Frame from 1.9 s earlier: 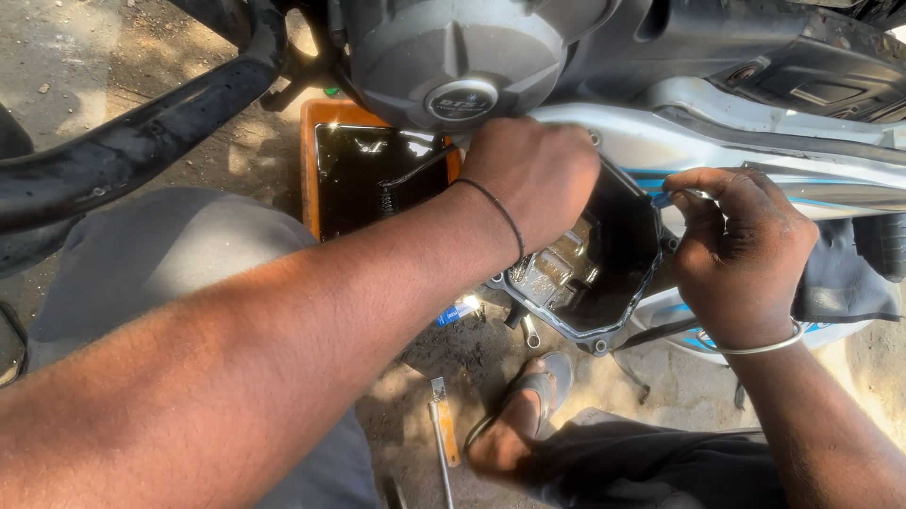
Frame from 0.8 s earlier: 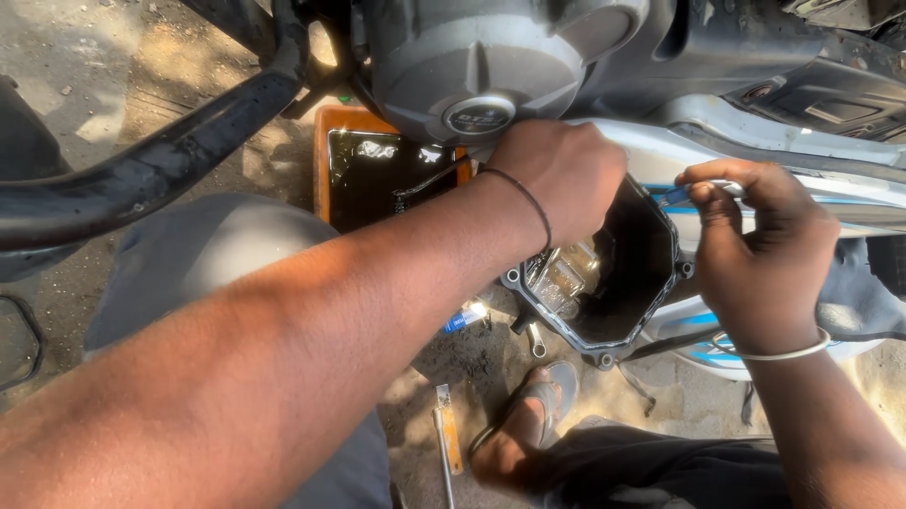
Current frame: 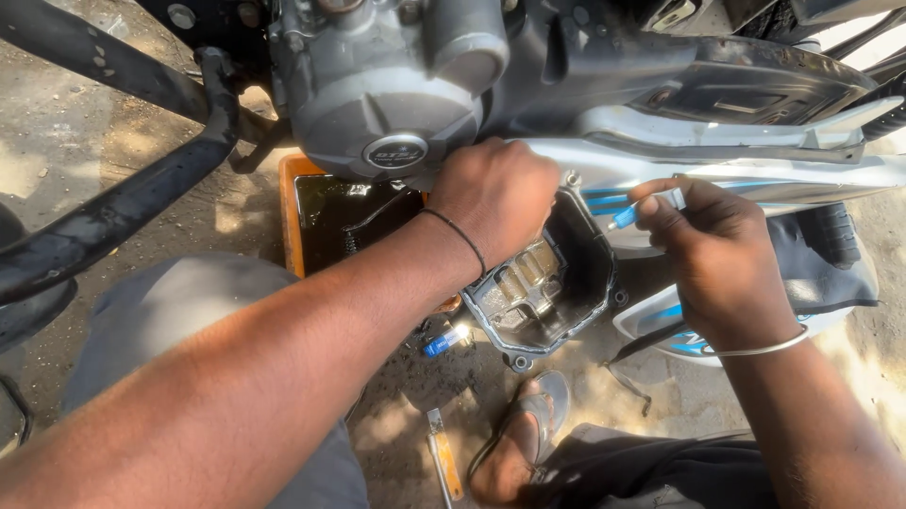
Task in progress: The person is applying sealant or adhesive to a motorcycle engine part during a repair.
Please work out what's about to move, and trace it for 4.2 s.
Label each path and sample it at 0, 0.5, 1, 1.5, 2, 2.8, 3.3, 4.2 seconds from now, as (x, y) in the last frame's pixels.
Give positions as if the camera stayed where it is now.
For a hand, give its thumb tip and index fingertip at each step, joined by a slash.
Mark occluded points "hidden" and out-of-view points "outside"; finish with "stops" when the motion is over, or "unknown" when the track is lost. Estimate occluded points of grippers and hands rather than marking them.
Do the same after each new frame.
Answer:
metal engine valve cover: (541, 277) (527, 277) (524, 280) (517, 273) (522, 272) (522, 264) stops
small blue and silver sealant tube: (647, 208) (632, 236) (637, 267) (609, 270) (579, 273) (569, 270) hidden hidden
left hand: (541, 194)/(529, 194) (549, 189)/(538, 201) (552, 208)/(538, 221) (547, 204)/(537, 214) (549, 205)/(537, 215) (558, 197)/(547, 208) (560, 190)/(550, 203) (553, 198)/(540, 207)
right hand: (647, 206)/(638, 200) (634, 235)/(622, 224) (648, 276)/(634, 257) (620, 282)/(607, 262) (604, 271)/(583, 257) (596, 265)/(573, 258) (595, 274)/(569, 274) (598, 271)/(562, 274)

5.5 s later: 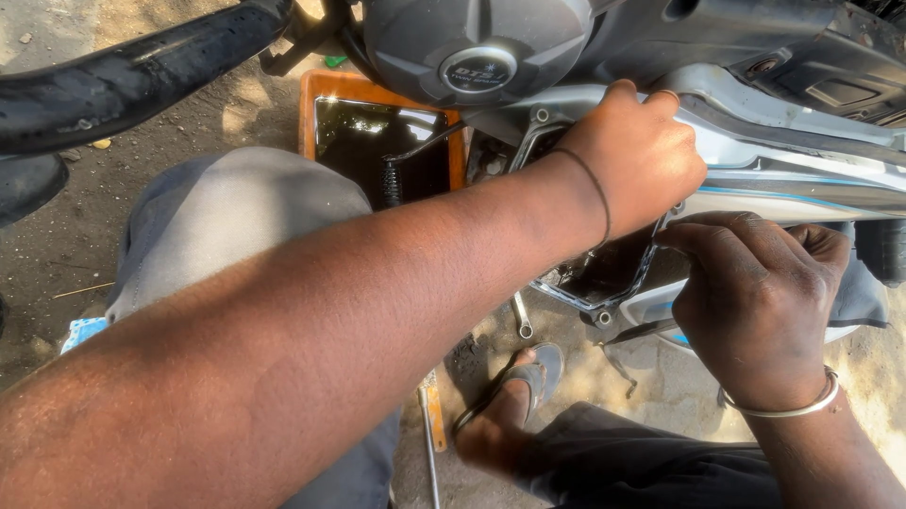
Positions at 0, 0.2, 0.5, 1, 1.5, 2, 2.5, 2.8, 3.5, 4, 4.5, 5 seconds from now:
metal engine valve cover: (595, 246) (594, 246) (593, 245) (592, 247) (600, 249) (595, 241) (604, 225) (603, 230) stops
small blue and silver sealant tube: hidden hidden hidden hidden (725, 238) (736, 255) (749, 237) (727, 228) (758, 232) (773, 231) (789, 246) (717, 244)
right hand: (713, 244)/(671, 255) (707, 240)/(673, 251) (705, 232)/(671, 243) (710, 233)/(664, 237) (745, 236)/(739, 216) (765, 261)/(743, 213) (783, 245)/(762, 232) (764, 226)/(752, 213) (817, 221)/(772, 206) (805, 202)/(783, 193) (820, 244)/(778, 219) (735, 241)/(718, 226)

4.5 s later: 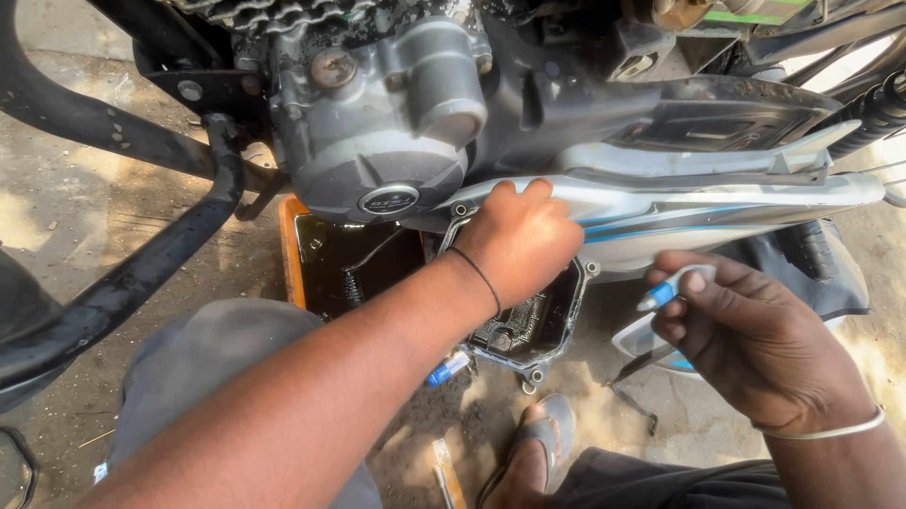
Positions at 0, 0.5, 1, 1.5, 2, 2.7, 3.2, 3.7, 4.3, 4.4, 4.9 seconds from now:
small blue and silver sealant tube: (671, 287) (614, 296) (595, 302) (587, 299) (582, 299) (587, 289) (586, 287) (588, 279) hidden hidden hidden
left hand: (553, 243)/(552, 249) (557, 250)/(553, 257) (562, 252)/(552, 260) (562, 256)/(555, 263) (560, 258)/(552, 265) (561, 255)/(556, 261) (565, 257)/(557, 264) (560, 252)/(555, 260) (558, 256)/(561, 259) (559, 251)/(567, 252) (563, 248)/(570, 252)
right hand: (692, 282)/(657, 265) (626, 292)/(613, 279) (599, 293)/(591, 284) (601, 290)/(589, 278) (597, 290)/(580, 276) (607, 285)/(583, 269) (601, 279)/(581, 266) (604, 274)/(580, 258) (604, 271)/(583, 260) (602, 272)/(583, 265) (604, 273)/(584, 255)

